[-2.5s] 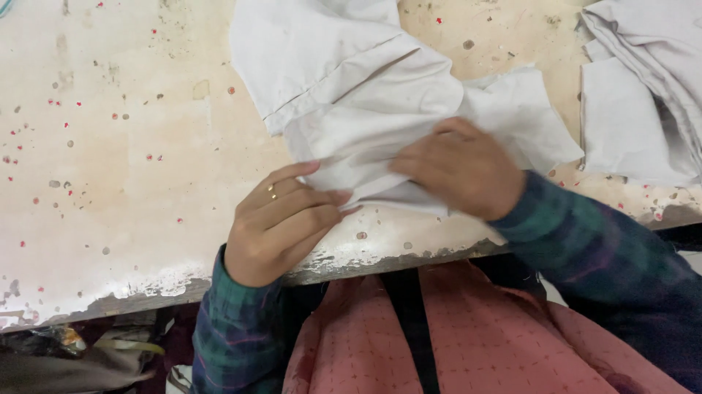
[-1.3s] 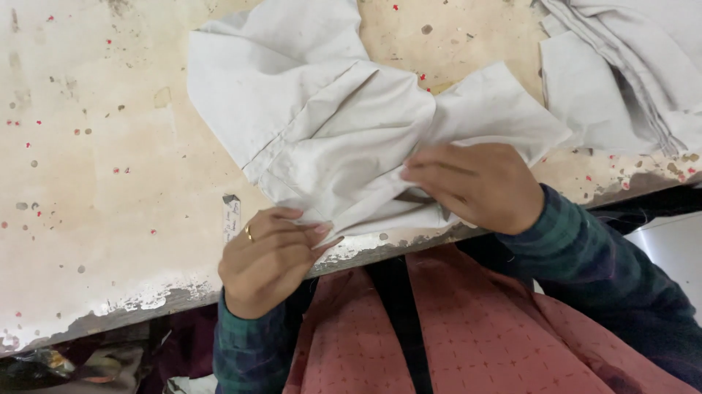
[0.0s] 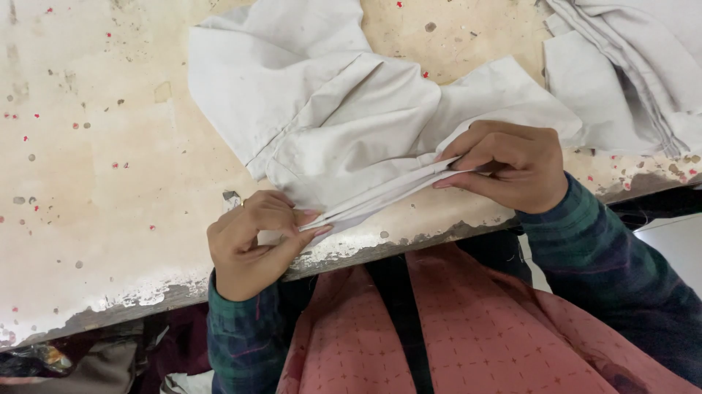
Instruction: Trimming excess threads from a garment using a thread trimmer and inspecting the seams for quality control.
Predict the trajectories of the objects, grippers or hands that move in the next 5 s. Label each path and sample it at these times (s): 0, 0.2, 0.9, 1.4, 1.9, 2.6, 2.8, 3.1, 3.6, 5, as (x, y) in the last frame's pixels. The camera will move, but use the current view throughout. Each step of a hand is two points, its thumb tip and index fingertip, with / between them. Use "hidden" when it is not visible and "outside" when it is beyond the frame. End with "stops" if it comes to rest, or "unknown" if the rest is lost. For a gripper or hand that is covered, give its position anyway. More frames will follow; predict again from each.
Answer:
light grey short-sleeved shirt: (356, 126) (357, 127) (356, 124) (356, 126) (360, 130) (359, 119) (361, 122) (362, 119) (370, 102) (339, 155)
left hand: (322, 228)/(295, 236) (322, 230)/(297, 239) (320, 223)/(287, 235) (325, 236)/(289, 248) (329, 272)/(320, 294) (330, 209)/(277, 204) (330, 214)/(278, 212) (342, 194)/(334, 175) (423, 171)/(419, 186) (302, 260)/(306, 262)
right hand: (439, 180)/(455, 172) (436, 174)/(441, 165) (448, 166)/(439, 161) (451, 170)/(448, 164) (473, 165)/(467, 169) (447, 161)/(448, 152) (449, 161)/(450, 153) (444, 170)/(440, 162) (452, 181)/(461, 166) (527, 213)/(530, 204)

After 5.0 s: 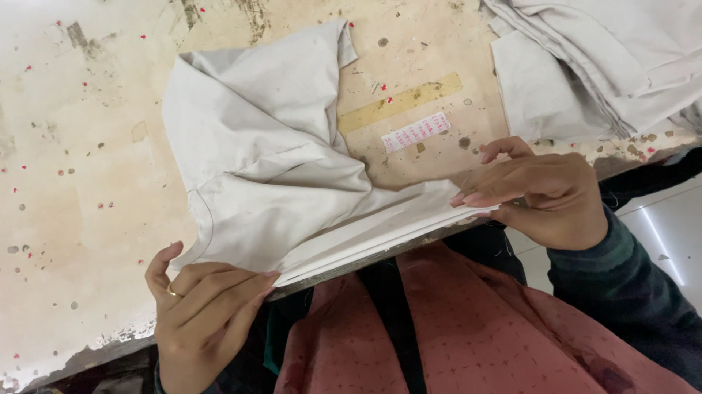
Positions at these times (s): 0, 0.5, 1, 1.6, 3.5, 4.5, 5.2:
light grey short-sleeved shirt: (291, 175) (267, 227) (214, 134) (264, 215) (323, 212) (325, 213) (315, 240)
left hand: (268, 278)/(272, 279) (150, 321)/(154, 316) unknown
right hand: (478, 209)/(475, 201) (349, 96)/(343, 57) (623, 79)/(604, 75) (293, 20)/outside (480, 79)/(471, 72) (459, 77)/(447, 71) (496, 92)/(486, 84)

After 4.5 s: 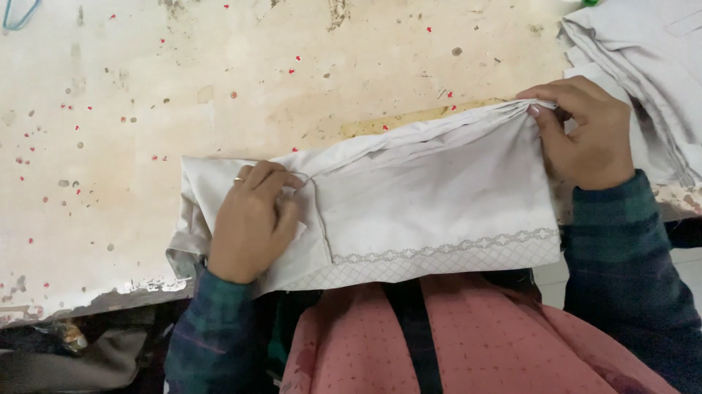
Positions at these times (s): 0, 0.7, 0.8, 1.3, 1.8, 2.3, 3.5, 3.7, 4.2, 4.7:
light grey short-sleeved shirt: (378, 208) (375, 230) (376, 229) (354, 245) (355, 250) (355, 212) (304, 122) (302, 122) (302, 121) (303, 115)
left hand: (295, 196)/(296, 189) (242, 244)/(221, 253) (232, 239)/(212, 231) (172, 244)/(175, 230) (171, 253)/(173, 237) (143, 199)/(144, 176) (426, 153)/(428, 132) (421, 153)/(420, 138) (419, 152)/(413, 143) (412, 148)/(416, 142)
right hand: (534, 102)/(524, 94) (574, 122)/(565, 114) (581, 132)/(572, 124) (579, 179)/(555, 179) (562, 191)/(555, 192) (568, 110)/(551, 109) (488, 117)/(478, 111) (488, 120)/(477, 113) (486, 122)/(476, 119) (484, 138)/(488, 122)

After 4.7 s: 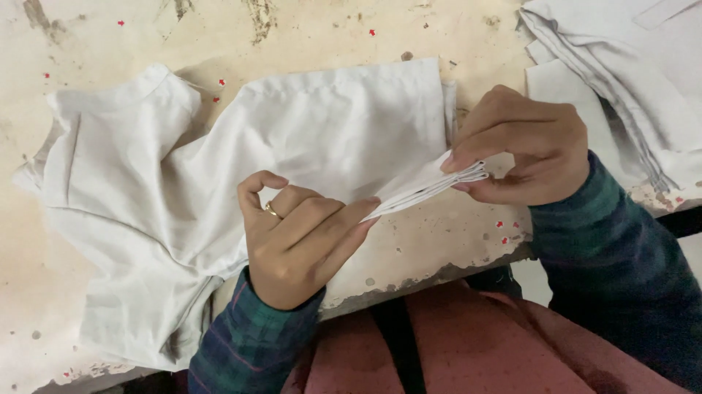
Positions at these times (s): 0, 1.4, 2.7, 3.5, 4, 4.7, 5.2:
light grey short-sleeved shirt: (225, 186) (226, 195) (274, 149) (265, 167) (266, 215) (242, 176) (245, 177)
left hand: (366, 208)/(370, 201) (366, 196)/(362, 201) (253, 259)/(254, 241) (221, 276)/(208, 257) (130, 321)/(125, 313) (188, 293)/(186, 267) (204, 279)/(208, 267)
right hand: (450, 176)/(452, 163) (435, 142)/(434, 142) (509, 31)/(508, 26) (515, 81)/(516, 61) (491, 152)/(493, 147) (458, 146)/(448, 141) (415, 205)/(393, 179)

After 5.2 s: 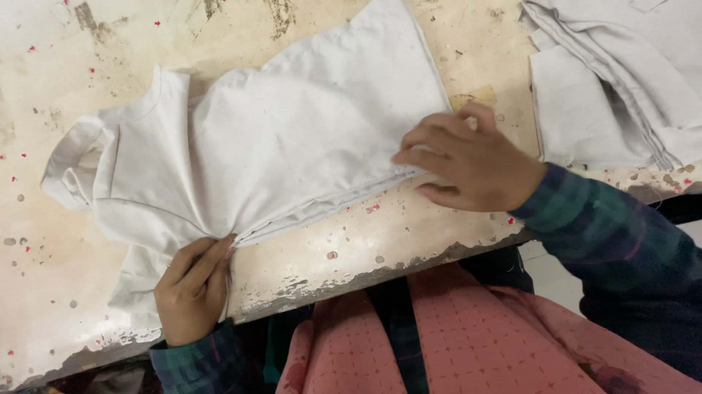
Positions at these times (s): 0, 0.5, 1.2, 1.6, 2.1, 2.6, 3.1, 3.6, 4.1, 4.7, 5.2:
light grey short-sleeved shirt: (263, 153) (268, 154) (256, 153) (255, 151) (256, 151) (259, 143) (266, 152) (261, 159) outside outside outside
left hand: (224, 250)/(228, 237) (219, 253)/(223, 239) (203, 252)/(202, 243) (202, 252)/(202, 243) (199, 252)/(203, 244) (265, 241)/(254, 215) (391, 188)/(393, 162) (368, 165)/(370, 151) outside outside outside
right hand: (420, 182)/(399, 157) (424, 156)/(424, 154) (437, 153)/(439, 150) (443, 147)/(455, 143) (441, 145)/(458, 143) (442, 147)/(456, 147) (448, 149)/(461, 150) (443, 133)/(442, 118) (452, 103)/(444, 86) stops

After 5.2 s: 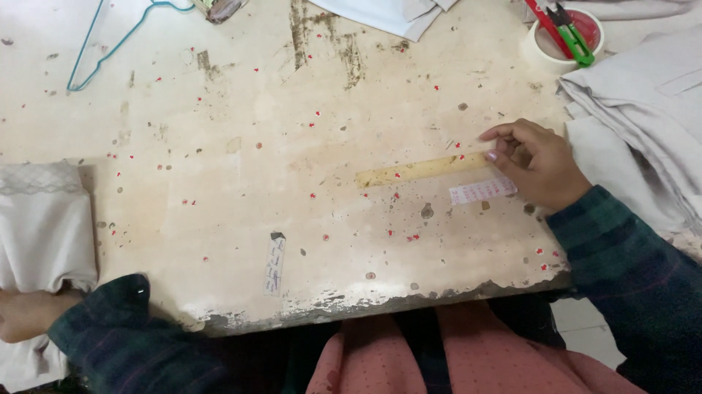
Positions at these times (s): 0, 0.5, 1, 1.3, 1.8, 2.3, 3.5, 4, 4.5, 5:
light grey short-sleeved shirt: (44, 241) (43, 240) (45, 235) (113, 231) (346, 192) (493, 160) (675, 95) stops
light grey shirt with pale blue lining: hidden hidden hidden hidden outside outside outside (345, 169) (283, 106) (327, 153)
left hand: (61, 273)/(4, 294) outside outside (216, 184)/(207, 178) (299, 271)/(214, 239) (391, 318)/(390, 261) (337, 97)/(321, 73) (252, 85)/(267, 75) (171, 120)/(123, 98) (217, 253)/(201, 228)
right hand: (490, 155)/(484, 141) (488, 156)/(482, 142) (485, 155)/(479, 141) (480, 153)/(476, 132) (478, 178)/(473, 122) (584, 245)/(566, 176) outside (305, 140)/(285, 106) outside (507, 169)/(496, 159)

